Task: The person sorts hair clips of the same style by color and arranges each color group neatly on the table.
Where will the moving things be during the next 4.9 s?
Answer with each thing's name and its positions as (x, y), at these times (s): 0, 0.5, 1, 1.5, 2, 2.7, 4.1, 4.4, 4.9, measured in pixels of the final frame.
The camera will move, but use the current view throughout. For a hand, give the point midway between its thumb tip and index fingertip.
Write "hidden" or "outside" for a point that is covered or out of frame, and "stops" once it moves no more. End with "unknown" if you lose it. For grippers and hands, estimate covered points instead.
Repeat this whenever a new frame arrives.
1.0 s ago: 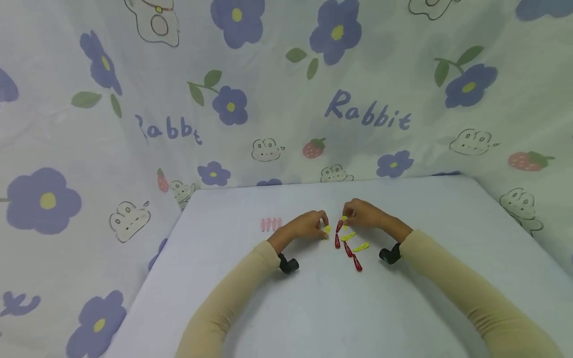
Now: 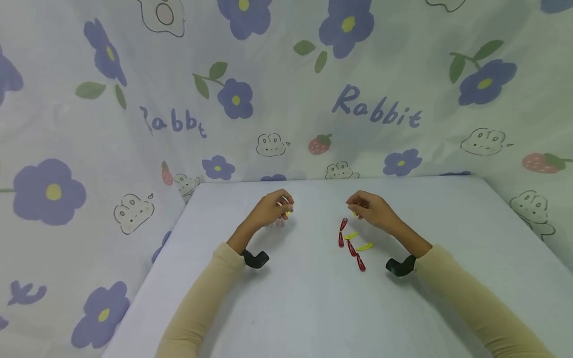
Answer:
yellow hair clip: (288, 214) (264, 212) (257, 220) (261, 228) (265, 239) (259, 237) (263, 233) stops
yellow hair clip: (356, 213) (329, 214) (312, 218) (291, 224) (275, 233) (274, 236) (271, 233) stops
left hand: (288, 208) (262, 213) (253, 222) (255, 231) (257, 237) (256, 240) (258, 236) (259, 235) unknown
right hand: (345, 207) (321, 217) (305, 222) (283, 227) (267, 237) (268, 239) (265, 237) stops

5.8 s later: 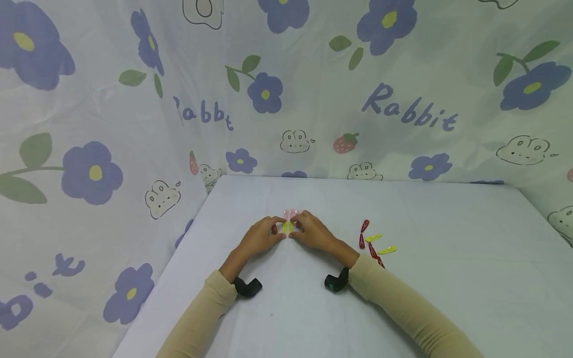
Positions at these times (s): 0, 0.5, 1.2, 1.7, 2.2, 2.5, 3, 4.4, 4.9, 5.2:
yellow hair clip: (374, 238) (374, 238) (374, 238) (374, 238) (374, 238) (373, 239) (372, 238) (353, 229) (329, 228) (318, 233)
right hand: (285, 231) (283, 231) (302, 222) (350, 224) (372, 238) (369, 242) (370, 240) (345, 232) (321, 232) (309, 236)

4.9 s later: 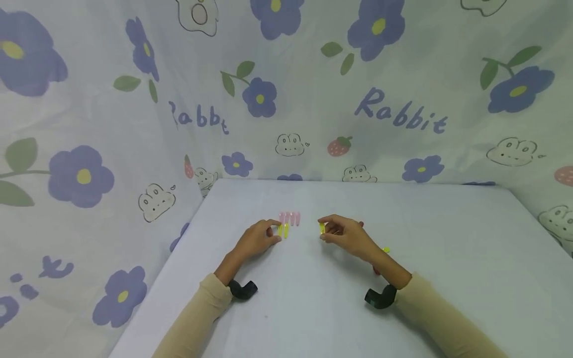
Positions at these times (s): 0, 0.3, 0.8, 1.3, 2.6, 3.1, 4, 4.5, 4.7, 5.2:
yellow hair clip: (322, 229) (312, 235) (299, 236) (296, 237) (292, 230) stops
right hand: (315, 233) (303, 238) (291, 241) (288, 241) (284, 234) (285, 233) (285, 230) (294, 225) (308, 226) (358, 231)

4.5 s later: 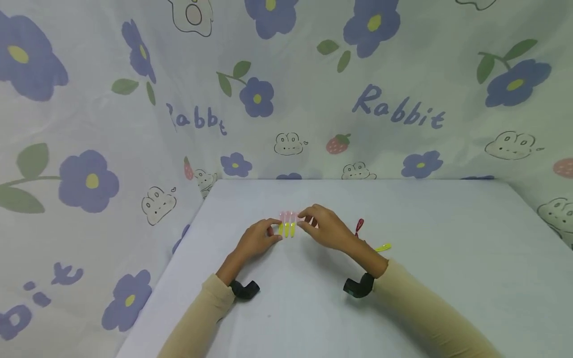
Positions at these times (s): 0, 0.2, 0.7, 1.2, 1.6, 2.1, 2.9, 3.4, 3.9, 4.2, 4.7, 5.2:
yellow hair clip: (384, 248) (384, 248) (384, 248) (384, 248) (381, 249) (380, 250) (385, 246) (392, 235) (380, 228) (373, 229) (354, 228) (332, 228)
right hand: (294, 224) (307, 225) (358, 228) (389, 240) (386, 247) (386, 251) (387, 244) (384, 227) (374, 228) (367, 230) (348, 230) (324, 231)

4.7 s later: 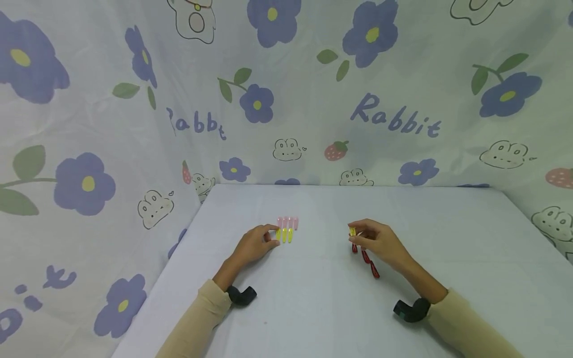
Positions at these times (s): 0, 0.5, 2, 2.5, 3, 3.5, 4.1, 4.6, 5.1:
yellow hair clip: (353, 233) (330, 233) (300, 232) stops
right hand: (346, 235) (322, 236) (292, 235) (288, 238) (288, 237) (288, 236) (288, 235) (288, 234) (299, 226)

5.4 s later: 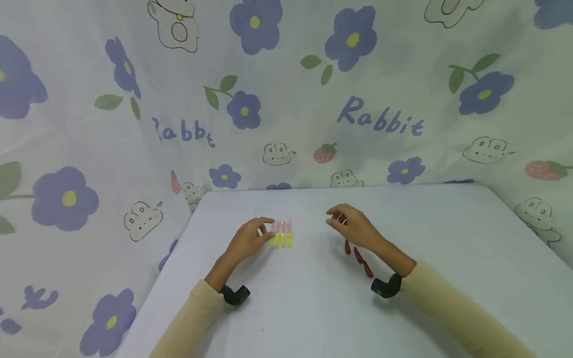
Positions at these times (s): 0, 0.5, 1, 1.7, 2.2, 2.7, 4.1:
red hair clip: (348, 231) (348, 231) (348, 231) (350, 231) (349, 231) (349, 232) (331, 235)
red hair clip: (347, 248) (347, 248) (347, 248) (349, 244) (351, 245) (351, 245) (294, 244)
left hand: (268, 231) (300, 232) (332, 243) (342, 252) (341, 251) (341, 250) (290, 238)
right hand: (321, 222) (350, 232) (355, 230) (347, 228) (348, 230) (347, 229) (325, 231)

